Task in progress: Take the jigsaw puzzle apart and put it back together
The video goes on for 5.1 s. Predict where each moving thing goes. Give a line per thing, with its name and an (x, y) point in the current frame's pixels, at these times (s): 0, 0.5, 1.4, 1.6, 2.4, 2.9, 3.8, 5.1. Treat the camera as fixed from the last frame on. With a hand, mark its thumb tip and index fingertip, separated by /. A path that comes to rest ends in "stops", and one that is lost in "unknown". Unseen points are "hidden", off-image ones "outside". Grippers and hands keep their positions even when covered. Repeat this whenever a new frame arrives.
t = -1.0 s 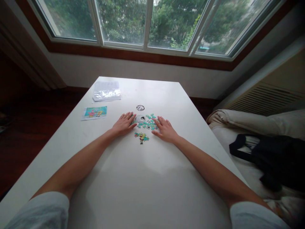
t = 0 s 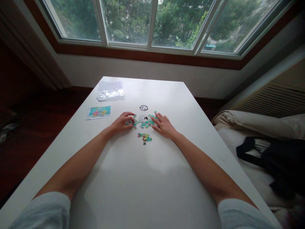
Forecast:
left hand: (133, 125)/(134, 124) (135, 126)/(135, 125) (138, 127)/(139, 127) (138, 126)/(141, 125) (142, 132)/(146, 128) (143, 135)/(147, 130) (140, 130)/(145, 128) (136, 124)/(141, 122)
right hand: (152, 126)/(151, 117) (155, 125)/(153, 123) (154, 124)/(152, 125) (155, 124)/(153, 124) (150, 127)/(146, 122) (151, 127)/(147, 123) (163, 117)/(159, 116) (164, 120)/(159, 119)

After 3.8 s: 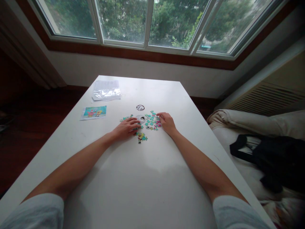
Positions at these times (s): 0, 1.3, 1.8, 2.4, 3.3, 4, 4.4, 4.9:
left hand: (137, 130)/(142, 128) (133, 123)/(137, 122) (123, 116)/(127, 115) (125, 116)/(129, 114) (132, 117)/(131, 117) (132, 115)/(133, 118) (134, 116)/(134, 118) (135, 117)/(136, 118)
right hand: (160, 117)/(156, 116) (161, 120)/(155, 118) (155, 121)/(151, 116) (152, 121)/(149, 117) stops

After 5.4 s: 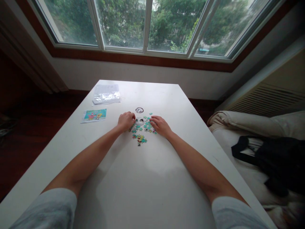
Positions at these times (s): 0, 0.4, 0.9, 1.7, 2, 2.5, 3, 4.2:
small jigsaw piece: (135, 119) (137, 121) (136, 135) (136, 135) (137, 136) (136, 137) hidden hidden
left hand: (134, 120)/(135, 120) (137, 122)/(137, 122) (134, 134)/(137, 136) (134, 137)/(137, 138) (136, 139)/(137, 139) (135, 141)/(135, 139) (139, 141)/(137, 138) (137, 139)/(137, 141)
right hand: (151, 123)/(148, 121) (150, 124)/(148, 121) (143, 137)/(140, 129) (143, 140)/(139, 130) stops

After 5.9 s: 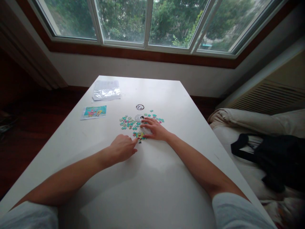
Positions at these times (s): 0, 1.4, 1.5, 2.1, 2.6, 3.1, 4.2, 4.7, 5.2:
small jigsaw piece: hidden (147, 127) (147, 127) (147, 127) (147, 128) (144, 129) (142, 132) stops
left hand: (136, 149)/(135, 142) (141, 151)/(140, 142) (141, 150)/(140, 142) (140, 136)/(140, 135) (139, 135)/(141, 134) (137, 133)/(140, 133) (138, 137)/(136, 136) stops
right hand: (143, 137)/(140, 127) (155, 117)/(153, 118) (153, 119)/(152, 120) (147, 129)/(146, 127) (147, 130)/(147, 128) (145, 131)/(145, 130) (143, 133)/(143, 134) (141, 138)/(143, 137) (140, 138)/(143, 136)

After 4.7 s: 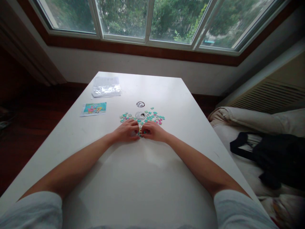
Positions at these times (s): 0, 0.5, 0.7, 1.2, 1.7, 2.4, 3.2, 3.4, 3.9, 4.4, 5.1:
left hand: (139, 137)/(137, 134) (139, 135)/(138, 134) (139, 135)/(138, 135) (140, 134)/(138, 134) (140, 134)/(138, 133) (141, 135)/(141, 136) (141, 139)/(144, 140) (141, 139)/(145, 139) (141, 135)/(142, 137) (138, 126)/(139, 128) (139, 131)/(142, 134)
right hand: (142, 135)/(143, 134) (141, 135)/(143, 134) (141, 135)/(144, 134) (141, 135)/(144, 134) (142, 134)/(143, 134) (163, 111)/(163, 113) (160, 115)/(160, 116) (158, 116)/(159, 116) (157, 116)/(157, 116) (156, 117)/(155, 117) (153, 118)/(150, 115)

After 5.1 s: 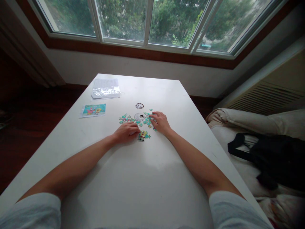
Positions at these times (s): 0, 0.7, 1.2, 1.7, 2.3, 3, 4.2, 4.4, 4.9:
turquoise jigsaw piece: hidden hidden hidden (156, 117) (156, 116) (152, 116) (150, 117) (150, 119) (148, 120)
left hand: (138, 133)/(140, 135) (139, 137)/(143, 137) (139, 138)/(143, 137) (138, 137)/(142, 137) (138, 137)/(142, 137) (139, 137)/(143, 137) stops
right hand: (152, 120)/(149, 117) (155, 118)/(154, 117) (155, 119)/(155, 117) (156, 118)/(157, 117) (157, 118)/(156, 117) (153, 118)/(152, 117) (150, 120)/(149, 117) (150, 119)/(150, 117) (147, 123)/(148, 120)

